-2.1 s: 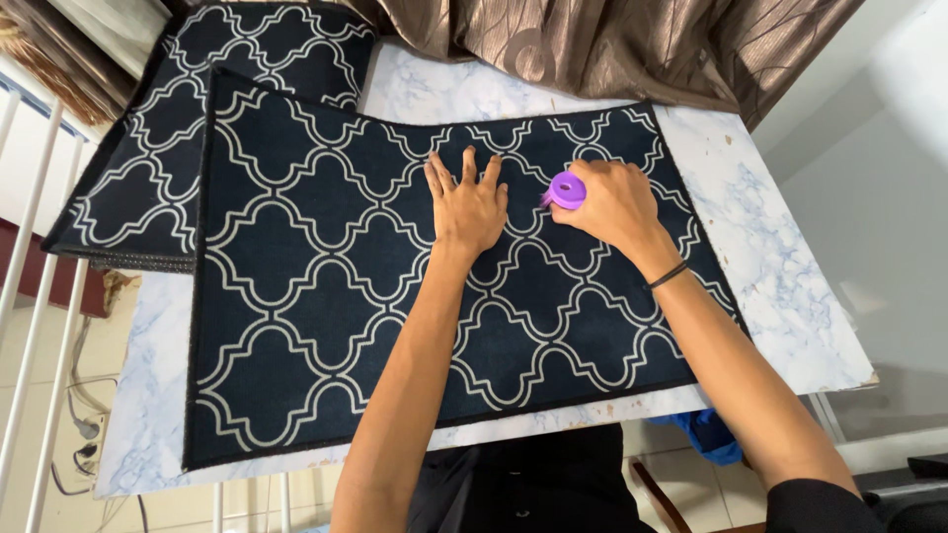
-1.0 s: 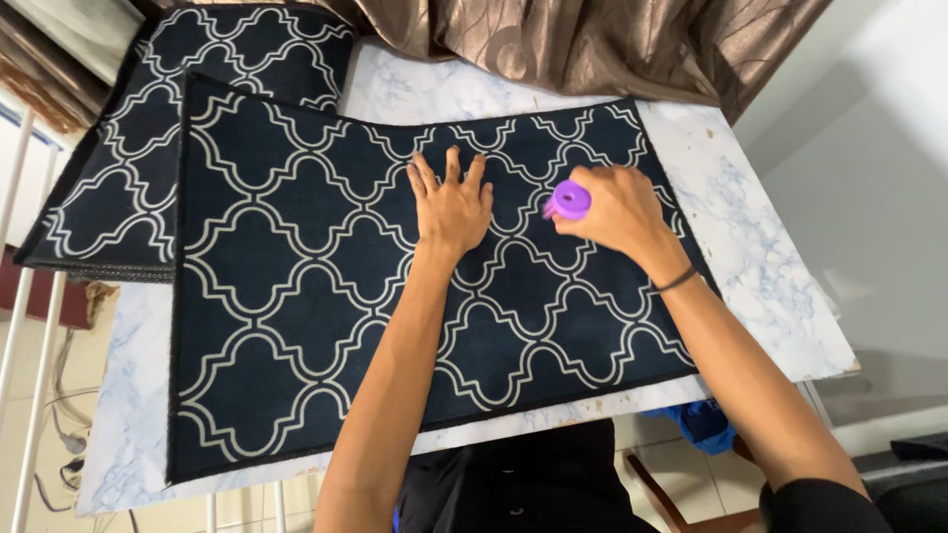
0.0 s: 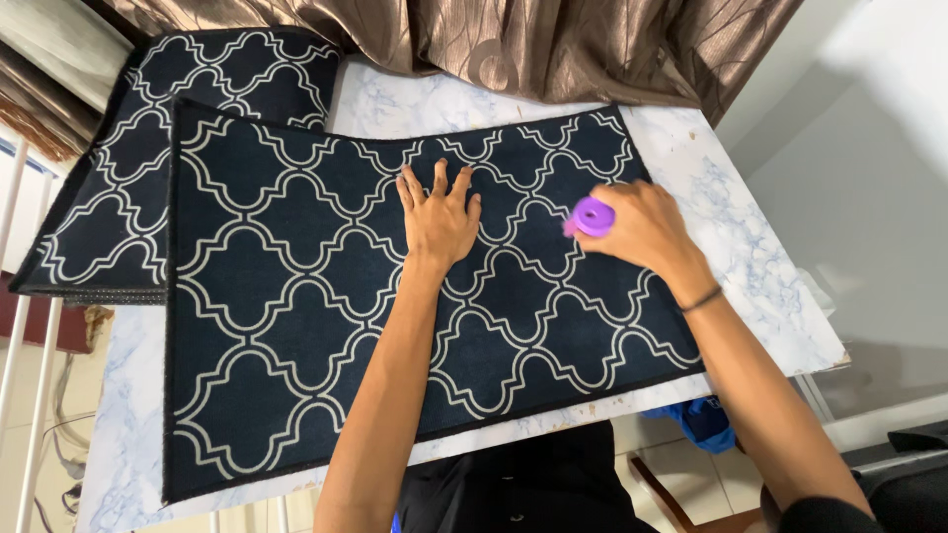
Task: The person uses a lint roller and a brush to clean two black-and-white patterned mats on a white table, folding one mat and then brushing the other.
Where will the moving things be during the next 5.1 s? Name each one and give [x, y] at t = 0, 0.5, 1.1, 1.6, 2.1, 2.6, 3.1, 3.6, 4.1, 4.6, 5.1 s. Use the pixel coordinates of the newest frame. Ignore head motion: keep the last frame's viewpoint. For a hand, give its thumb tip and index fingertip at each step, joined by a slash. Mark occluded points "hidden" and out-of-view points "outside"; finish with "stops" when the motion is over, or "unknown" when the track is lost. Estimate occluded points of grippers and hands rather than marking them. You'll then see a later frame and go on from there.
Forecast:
purple scrub brush with red bristles: [592, 219] [632, 264] [639, 245] [665, 286] [598, 257] [594, 252] [598, 246] [597, 263] [592, 259] [570, 235] [591, 300]
black mat with white trellis pattern: [430, 289] [430, 289] [430, 289] [430, 289] [369, 229] stops
left hand: [476, 197]/[465, 165] [477, 197]/[464, 165] [485, 198]/[463, 165] [485, 193]/[464, 157] [440, 163]/[431, 134] [552, 191]/[547, 160] [545, 193]/[542, 159] [537, 186]/[537, 155] [508, 196]/[521, 168] [505, 198]/[512, 175] [505, 201]/[492, 171]
right hand: [580, 231]/[601, 216] [615, 276]/[633, 263] [620, 260]/[636, 247] [638, 296]/[664, 286] [585, 269]/[608, 253] [579, 266]/[602, 243] [582, 259]/[604, 239] [582, 277]/[606, 254] [578, 278]/[601, 254] [550, 247]/[576, 223] [571, 318]/[590, 289]

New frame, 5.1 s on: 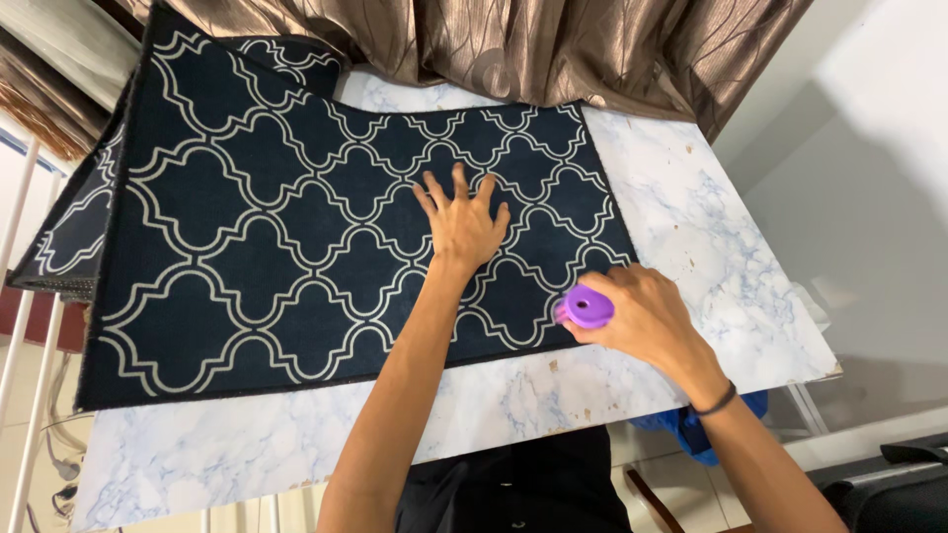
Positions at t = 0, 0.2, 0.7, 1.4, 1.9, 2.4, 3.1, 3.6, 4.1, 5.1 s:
purple scrub brush with red bristles: [587, 306] [554, 263] [539, 248] [529, 258] [529, 294] [515, 269] [521, 342] [485, 246] [486, 323] [447, 295]
left hand: [504, 208]/[493, 179] [502, 208]/[490, 177] [482, 201]/[481, 176] [481, 203]/[478, 176] [480, 203]/[476, 177] [470, 202]/[475, 177] [466, 204]/[473, 179] [439, 204]/[444, 189] [420, 202]/[417, 189] [396, 201]/[407, 183]
right hand: [566, 324]/[585, 296] [535, 277]/[560, 257] [517, 259]/[549, 240] [509, 274]/[536, 253] [510, 305]/[541, 285] [498, 285]/[526, 262] [507, 353]/[529, 326] [471, 263]/[496, 240] [467, 338]/[494, 315] [431, 310]/[460, 288]

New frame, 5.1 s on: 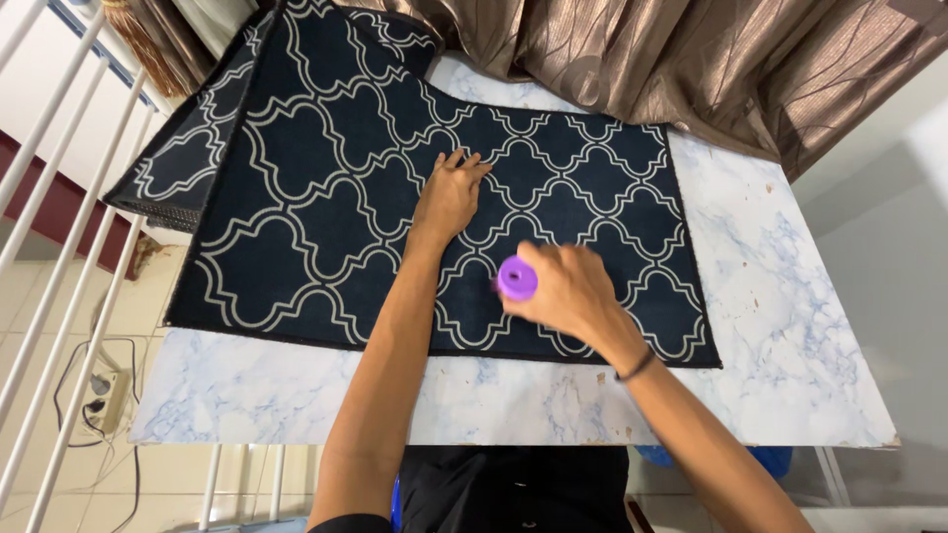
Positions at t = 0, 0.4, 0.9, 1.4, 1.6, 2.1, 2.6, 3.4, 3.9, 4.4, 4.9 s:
purple scrub brush with red bristles: [517, 278] [510, 297] [494, 239] [495, 310] [492, 240] [490, 272] [573, 281] [652, 224] stops
left hand: [474, 179]/[488, 164] [474, 179]/[485, 163] [479, 180]/[487, 169] [480, 178]/[487, 170] [477, 179]/[488, 168] [476, 176]/[488, 168] [479, 174]/[487, 168] [632, 356]/[628, 334] [625, 337]/[628, 340] [631, 328]/[640, 327] [667, 306]/[670, 295]
right hand: [498, 290]/[532, 274] [494, 307]/[526, 289] [480, 249]/[507, 231] [479, 323]/[505, 294] [476, 253]/[504, 231] [476, 284]/[505, 261] [556, 303]/[570, 277] [676, 182]/[641, 199] [671, 182]/[638, 201] [668, 183]/[635, 204] [667, 185]/[635, 211]

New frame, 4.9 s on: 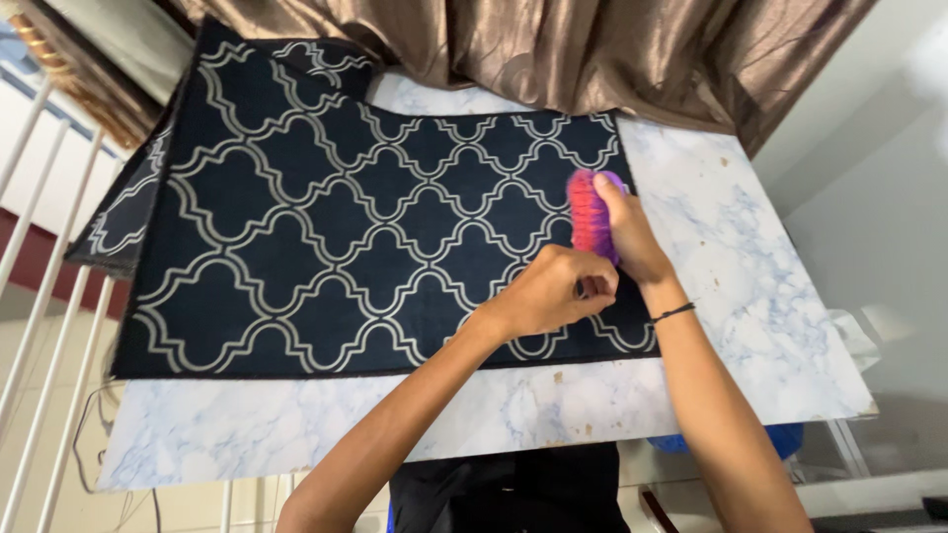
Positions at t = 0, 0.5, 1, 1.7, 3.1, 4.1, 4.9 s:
purple scrub brush with red bristles: [592, 213] [585, 222] [588, 222] [592, 224] [598, 208] [529, 207] [423, 136]
left hand: [608, 301]/[609, 290] [744, 199]/[761, 155] [518, 124]/[510, 110] [512, 107]/[513, 110] [413, 95]/[416, 81] [432, 364]/[446, 332] [450, 369]/[454, 352]
right hand: [604, 177]/[579, 206] [599, 188]/[603, 222] [602, 174]/[575, 205] [608, 175]/[576, 205] [601, 151]/[564, 196] [500, 206]/[506, 197] [392, 145]/[411, 127]

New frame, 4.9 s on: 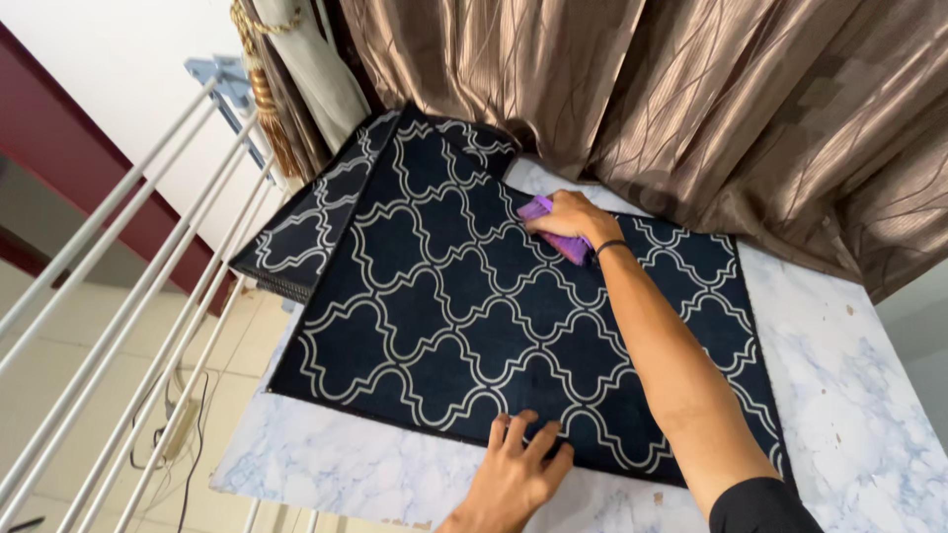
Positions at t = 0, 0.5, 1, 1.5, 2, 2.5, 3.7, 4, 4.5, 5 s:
purple scrub brush with red bristles: [555, 230] [576, 212] [609, 154] [672, 125] [709, 84] [787, 129] [794, 348] [749, 359] [807, 333] [827, 305]
black mat with white trellis pattern: [511, 303] [513, 303] [562, 305] [587, 278] [612, 206] [617, 164] [671, 327] [674, 335] [730, 350] [793, 304]
left hand: [552, 463]/[562, 447] [527, 473]/[536, 458] [523, 464]/[523, 471] [511, 432]/[561, 395] [590, 412]/[574, 345] [543, 285]/[557, 240] [729, 446]/[688, 395] [633, 311]/[624, 278] [638, 424]/[652, 348] [740, 421]/[738, 353]
right hand: [528, 232]/[544, 219] [548, 203]/[568, 201] [583, 136]/[592, 140] [644, 100]/[651, 102] [707, 32]/[707, 39] [827, 81]/[808, 73] [759, 352]/[781, 336] [717, 369]/[766, 340] [792, 362]/[822, 326] [823, 324]/[851, 298]

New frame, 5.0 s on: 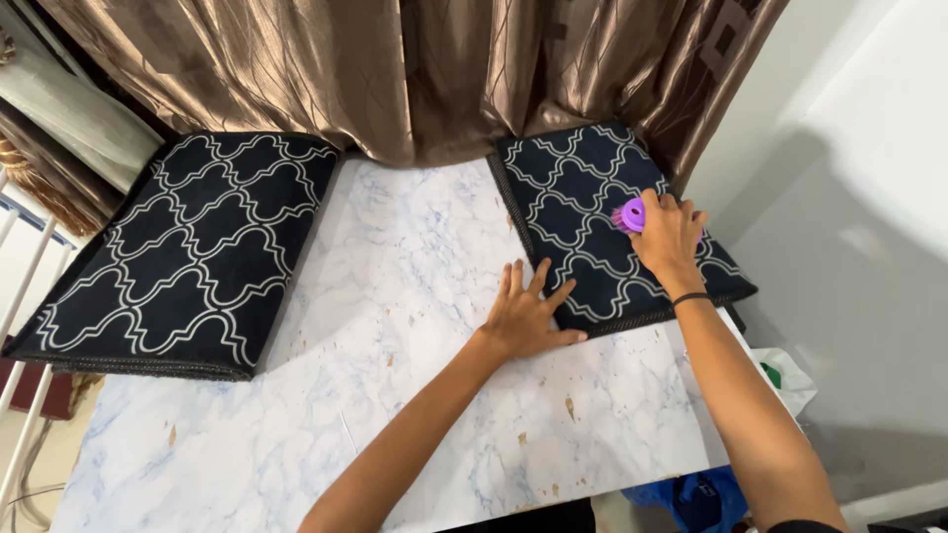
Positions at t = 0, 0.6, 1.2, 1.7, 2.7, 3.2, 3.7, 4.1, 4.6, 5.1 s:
purple scrub brush with red bristles: [633, 218] [625, 234] [582, 237] [450, 327] [442, 319] [438, 307] [457, 287] [497, 275] [505, 271] [543, 254]
black mat with white trellis pattern: [193, 249] [193, 249] [205, 293] [278, 309] [296, 296] [304, 293] [309, 290] [327, 291] [358, 277] [395, 252]
left hand: [583, 342]/[570, 283] [549, 307]/[537, 265] [311, 311]/[244, 293] [140, 360]/[123, 337] [268, 284]/[183, 234] [256, 311]/[195, 276] [244, 312]/[190, 290] [273, 291]/[219, 268] [280, 215]/[264, 205] [303, 262]/[288, 251]
right hand: [635, 235]/[647, 206] [625, 242]/[633, 220] [570, 242]/[586, 224] [440, 342]/[439, 307] [418, 340]/[430, 297] [423, 316]/[434, 286] [439, 303]/[453, 270] [472, 276]/[479, 255] [476, 287]/[494, 253] [518, 245]/[530, 231]

